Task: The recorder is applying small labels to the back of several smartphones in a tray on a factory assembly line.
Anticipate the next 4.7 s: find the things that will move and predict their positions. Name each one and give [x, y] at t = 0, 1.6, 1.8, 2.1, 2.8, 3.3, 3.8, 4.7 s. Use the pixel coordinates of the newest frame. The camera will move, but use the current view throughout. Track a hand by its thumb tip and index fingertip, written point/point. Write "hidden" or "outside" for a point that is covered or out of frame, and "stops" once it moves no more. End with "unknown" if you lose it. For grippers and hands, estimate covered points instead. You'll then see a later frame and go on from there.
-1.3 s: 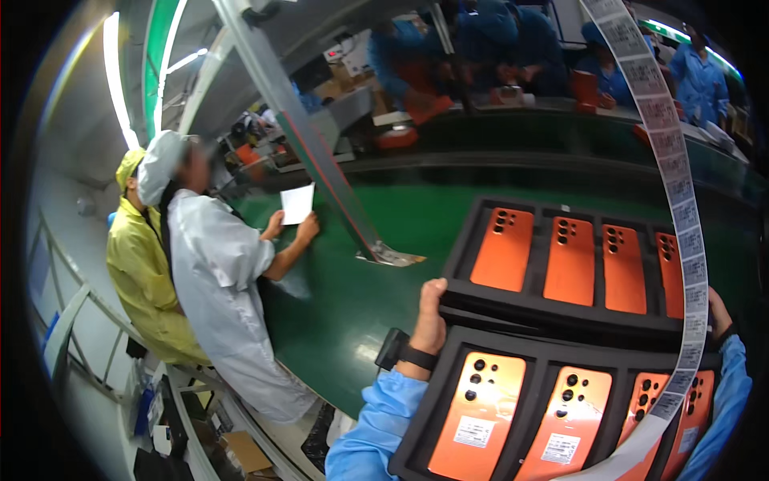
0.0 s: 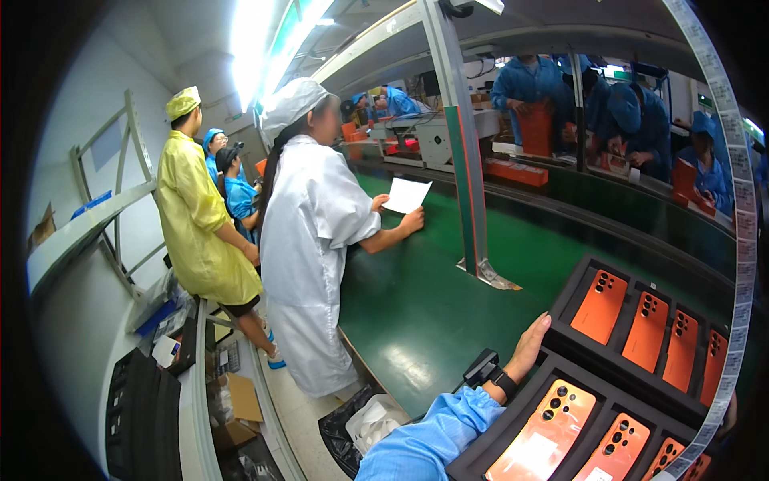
long strip of labels: [745, 216] [345, 451] [420, 292] [490, 319] [534, 297] [587, 271] [586, 247] [519, 275]
black foam tray of orange phones: [655, 337] [652, 334] [652, 334] [652, 334] [652, 334] [652, 334] [652, 335] [631, 458]
left hand: [543, 318]/[547, 315] outside/[437, 458] [347, 409]/[354, 405] [381, 430]/[384, 419] [365, 411]/[375, 409] [437, 443]/[445, 442] [432, 398]/[450, 409] [491, 391]/[481, 382]
right hand: [730, 390]/[719, 394] [627, 186]/[595, 172] [580, 177]/[557, 174] [464, 398]/[472, 408] [507, 363]/[501, 378] [553, 364]/[540, 370] [669, 401]/[681, 381] unknown

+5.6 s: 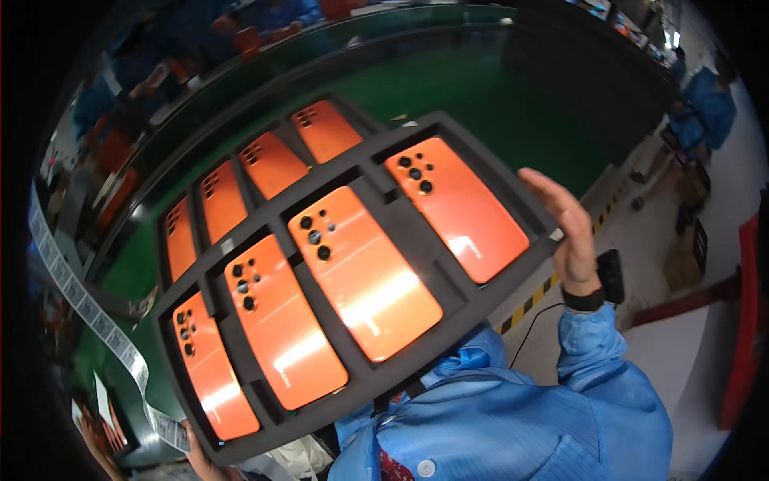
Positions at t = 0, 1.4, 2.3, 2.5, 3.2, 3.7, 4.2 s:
long strip of labels: [96, 319] [122, 328] [115, 312] [115, 310] [128, 325] [117, 315] [155, 252]
black foam tray of orange phones: [330, 295] [298, 304] stops
small printed label: hidden hidden [192, 407] [195, 407] [189, 415] [178, 438] [150, 357]
left hand: [189, 428]/[190, 411] [189, 476]/[187, 436] [188, 405]/[209, 385] [192, 402]/[207, 380] [179, 407]/[191, 380] [169, 387]/[182, 365] [217, 402]/[228, 393]
right hand: [566, 212]/[531, 177] [117, 344]/[78, 316] [203, 402]/[184, 400] [205, 406]/[182, 402] [205, 413]/[184, 414] [205, 432]/[168, 440] [156, 334]/[128, 331]

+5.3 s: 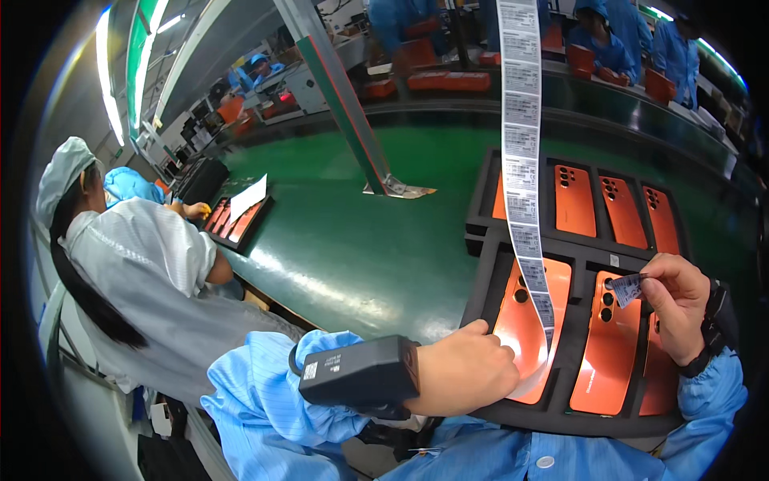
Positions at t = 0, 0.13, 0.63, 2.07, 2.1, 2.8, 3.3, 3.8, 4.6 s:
long strip of labels: [521, 198] [531, 201] [524, 201] [521, 176] stops
small printed label: [625, 289] [626, 292] [613, 274] [533, 336] stops
clear protective film: [529, 331] [531, 329] [531, 318] [544, 267] [544, 267] [544, 268] [544, 266] [545, 265] [544, 260]
left hand: [481, 384]/[485, 380] [477, 381]/[481, 379] [483, 354]/[512, 347] [535, 218]/[531, 224] [535, 218]/[531, 224] [536, 219]/[531, 225] [533, 218]/[531, 225] [534, 217]/[529, 225] [528, 212]/[525, 222]
right hand: [643, 283]/[642, 276] [643, 286]/[641, 278] [624, 274]/[616, 269] [536, 332]/[544, 331] [536, 332]/[544, 331] [534, 334]/[543, 333] [531, 332]/[537, 328] [532, 338]/[540, 334] [518, 312]/[531, 280]

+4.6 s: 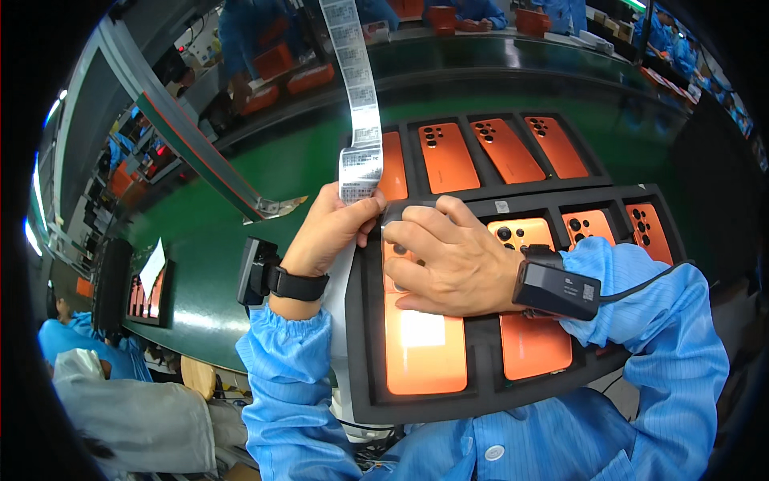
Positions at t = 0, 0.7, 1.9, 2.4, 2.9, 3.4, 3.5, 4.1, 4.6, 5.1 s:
long strip of labels: [362, 162] [290, 196] [328, 183] [436, 146] [330, 107] [385, 154] [401, 144] [375, 129] [451, 145] [476, 158]
small printed label: hidden [376, 380] [409, 399] [655, 234] [631, 278] [620, 256] [620, 264] [623, 252] [628, 222] [616, 313]
left hand: [381, 196]/[381, 207] [391, 403]/[398, 329] [411, 331]/[449, 284] [502, 353]/[506, 324] [478, 385]/[490, 348] [482, 372]/[494, 354] [488, 373]/[499, 359] [501, 383]/[506, 362] [506, 331]/[512, 318] [514, 298]/[508, 277]
right hand: [408, 304]/[405, 268] [401, 384]/[376, 334] [478, 384]/[454, 386] [619, 238]/[628, 202] [598, 281]/[603, 266] [608, 255]/[609, 244] [611, 258]/[612, 248] [611, 254]/[613, 243] [622, 212]/[618, 208] [604, 308]/[597, 294]

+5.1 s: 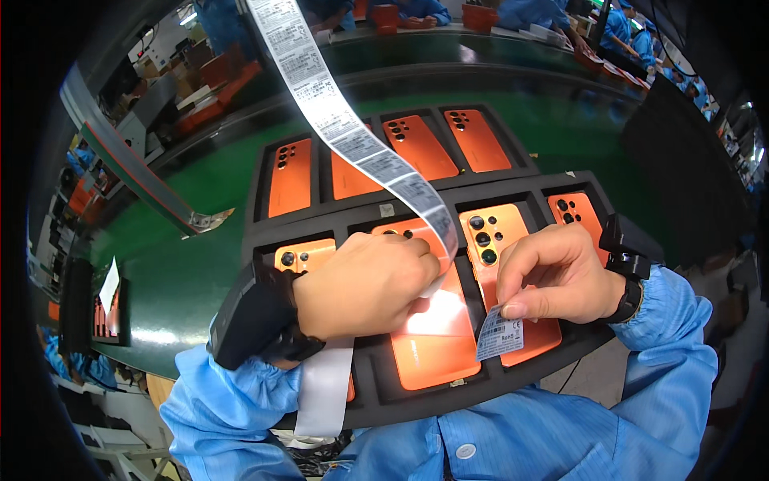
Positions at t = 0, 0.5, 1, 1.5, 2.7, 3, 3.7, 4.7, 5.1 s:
long strip of labels: [367, 154] [403, 120] [334, 155] [334, 156] [337, 154] [338, 156] [306, 146] outside outside
small printed label: [500, 333] [430, 322] [424, 324] stops
clear protective film: [427, 289] [406, 236] [404, 236] [404, 235] [405, 234] [404, 236] [420, 269] hidden hidden
left hand: [419, 303]/[411, 280] [349, 189]/[350, 185] [359, 187]/[358, 195] [358, 189]/[358, 193] [358, 187]/[360, 192] [353, 194]/[359, 199] [310, 165]/[327, 195] [349, 197]/[388, 192] [342, 192]/[381, 187]
right hand: [511, 316]/[502, 300] [439, 305]/[446, 303] [428, 308]/[441, 301] [428, 308]/[441, 301] [432, 309]/[442, 302] [435, 328]/[444, 307] [417, 225]/[409, 151] [364, 230]/[370, 218] [365, 257]/[381, 251]

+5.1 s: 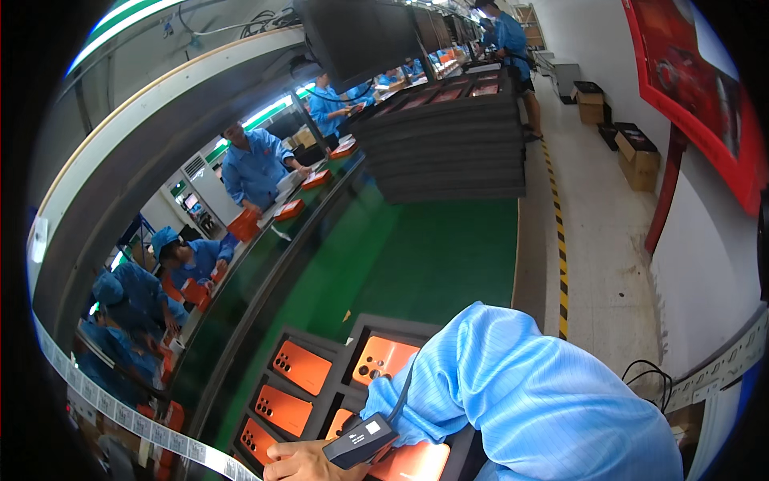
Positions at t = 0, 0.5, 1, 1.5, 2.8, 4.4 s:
long strip of labels: [126, 417] [194, 443] [192, 436] [188, 432] [245, 414] [253, 422]
small printed label: hidden [286, 466] [349, 391] [345, 393] [344, 354] [395, 450]
clear protective film: hidden hidden [384, 452] [386, 447] [373, 437] [343, 430]
left hand: outside/[274, 467] outside/[357, 478] outside outside/[427, 480] [345, 437]/[343, 425] [312, 419]/[309, 421]
right hand: outside [300, 453]/[271, 445] [352, 379]/[342, 374] [352, 377]/[343, 372] [349, 348]/[343, 348] [387, 444]/[391, 437]

